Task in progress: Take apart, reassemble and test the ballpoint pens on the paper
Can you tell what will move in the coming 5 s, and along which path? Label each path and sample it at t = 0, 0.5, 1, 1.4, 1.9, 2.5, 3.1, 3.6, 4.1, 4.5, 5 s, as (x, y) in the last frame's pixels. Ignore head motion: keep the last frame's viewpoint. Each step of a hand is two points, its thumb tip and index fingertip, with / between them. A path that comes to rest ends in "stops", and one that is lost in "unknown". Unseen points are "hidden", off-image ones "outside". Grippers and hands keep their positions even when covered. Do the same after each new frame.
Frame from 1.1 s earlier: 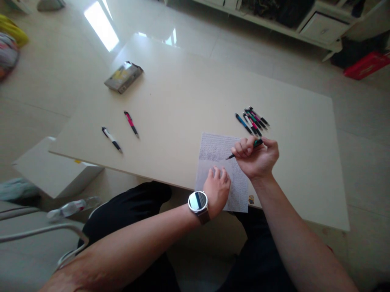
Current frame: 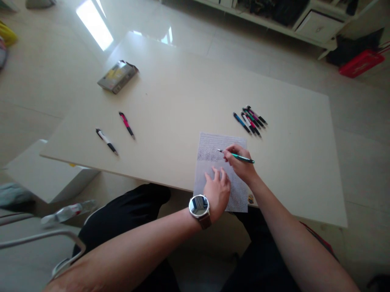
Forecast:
green ballpoint pen: (236, 157) (239, 163) (243, 160) (246, 149) (241, 145) (238, 125) stops
scribbled sheet of paper: (222, 170) (222, 170) (222, 170) (222, 170) (244, 177) (243, 178) (267, 177) (271, 176) stops
white ballpoint pen: (107, 141) (107, 141) (107, 141) (107, 141) (107, 141) (107, 141) (100, 136) (151, 125) (210, 136) (220, 135) (221, 143)
left hand: (226, 188)/(227, 176) (226, 185)/(227, 174) (226, 186)/(227, 174) (226, 186)/(229, 174) (238, 197)/(244, 182) (233, 201)/(236, 189) (130, 134)/(123, 131) (157, 133)/(157, 138) (224, 136)/(215, 138) (224, 135)/(216, 122) (222, 145)/(222, 146)
right hand: (225, 150)/(226, 154) (224, 160)/(226, 164) (225, 157)/(226, 161) (245, 142)/(238, 152) (242, 151)/(240, 143) (236, 141)/(240, 135) (255, 167)/(262, 158) (225, 163)/(223, 166) (225, 142)/(222, 152) (228, 143)/(228, 149) (232, 143)/(231, 147)

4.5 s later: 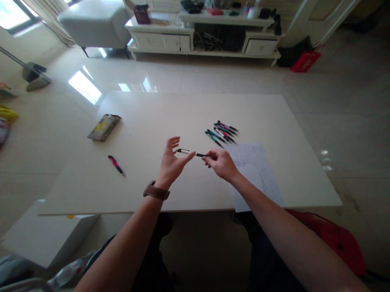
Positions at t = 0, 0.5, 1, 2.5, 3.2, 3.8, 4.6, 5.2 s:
white ballpoint pen: (193, 153) (197, 160) (194, 158) (194, 159) (192, 156) (194, 160) (189, 156) (185, 157)
left hand: (195, 153)/(187, 144) (198, 161)/(200, 161) (194, 160)/(196, 161) (194, 160)/(193, 165) (193, 156)/(193, 160) (195, 162)/(194, 160) (192, 158)/(194, 160) (187, 159)/(189, 160)
right hand: (202, 158)/(204, 162) (205, 157)/(207, 160) (202, 157)/(206, 156) (201, 154)/(205, 160) (203, 159)/(205, 158) (199, 160)/(202, 158) (210, 149)/(214, 154) (208, 152)/(210, 155)

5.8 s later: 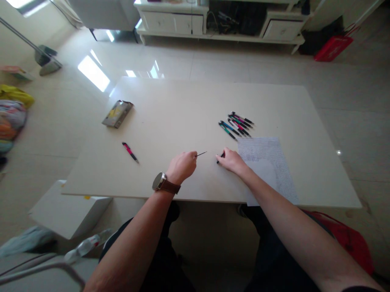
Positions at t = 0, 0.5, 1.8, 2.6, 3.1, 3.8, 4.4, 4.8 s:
thin ink refill: (202, 153) (203, 153) (235, 145) (238, 150) stops
left hand: (196, 158)/(197, 162) (197, 158)/(198, 162) (198, 159)/(199, 160) (199, 162)/(200, 158) (205, 159)/(206, 156) (209, 162)/(213, 160) (205, 159)/(209, 156) (197, 159)/(200, 155)
right hand: (217, 155)/(222, 156) (222, 154)/(217, 153) (234, 151)/(232, 150) (218, 185)/(217, 179) (223, 165)/(219, 165) (226, 158)/(224, 160) (218, 165)/(213, 161) (218, 164)/(214, 161)

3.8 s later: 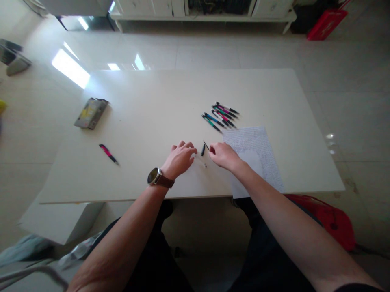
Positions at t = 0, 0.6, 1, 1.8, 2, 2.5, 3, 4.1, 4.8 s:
left hand: (193, 158)/(198, 156) (189, 155)/(193, 151) (181, 156)/(185, 151) (178, 156)/(182, 151) (176, 155)/(180, 152) (175, 154)/(179, 154) (176, 156)/(181, 154) (176, 151)/(180, 150) (184, 148)/(185, 146)
right hand: (211, 152)/(209, 154) (203, 161)/(198, 156) (203, 159)/(199, 156) (202, 158)/(201, 157) (202, 158)/(201, 157) (202, 159)/(201, 158) (202, 159)/(200, 158) (204, 156)/(202, 154) (209, 151)/(206, 152)

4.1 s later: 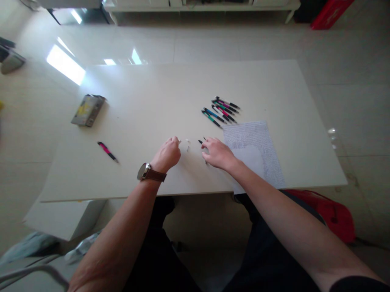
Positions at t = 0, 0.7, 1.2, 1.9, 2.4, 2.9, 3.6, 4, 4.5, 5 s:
white ballpoint pen: (179, 142) (184, 143) (186, 138) (182, 131) (175, 128) (178, 129) (181, 131) (189, 139) (190, 141) (171, 139)
thin ink refill: (205, 139) (206, 140) (208, 141) (205, 133) (200, 132) (200, 133) (200, 133) (199, 139) (195, 140) (179, 136)
left hand: (175, 147)/(180, 146) (184, 144)/(185, 143) (188, 140)/(189, 141) (195, 134)/(191, 136) (189, 126)/(187, 133) (192, 129)/(189, 133) (186, 130)/(186, 133) (193, 139)/(196, 142) (192, 144)/(195, 144) (175, 139)/(179, 142)
right hand: (204, 152)/(202, 151) (209, 147)/(206, 148) (213, 145)/(210, 146) (209, 138)/(208, 137) (207, 134)/(205, 135) (206, 136)/(204, 137) (207, 137)/(205, 138) (205, 140)/(202, 142) (197, 142)/(197, 142) (196, 137)/(196, 140)

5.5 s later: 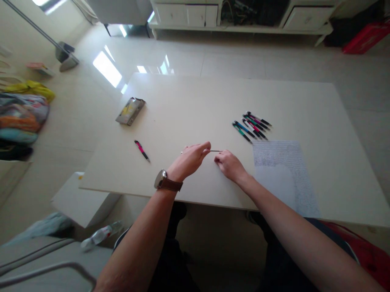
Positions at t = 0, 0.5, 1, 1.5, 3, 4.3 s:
white ballpoint pen: (204, 150) (204, 150) (209, 149) (210, 150) (213, 148) (218, 151)
thin ink refill: (215, 151) (215, 148) (220, 148) (221, 148) (227, 141) hidden
small pen spring: (220, 153) (222, 147) (227, 148) (229, 148) hidden hidden
left hand: (210, 151)/(211, 154) (209, 150)/(211, 154) (213, 149)/(214, 152) (214, 150)/(216, 153) (223, 147)/(219, 149) (229, 154)/(227, 150)
right hand: (218, 160)/(214, 164) (222, 147)/(221, 148) (225, 149)/(228, 147) (228, 149)/(231, 147) (229, 158)/(228, 156) (234, 145)/(234, 158)

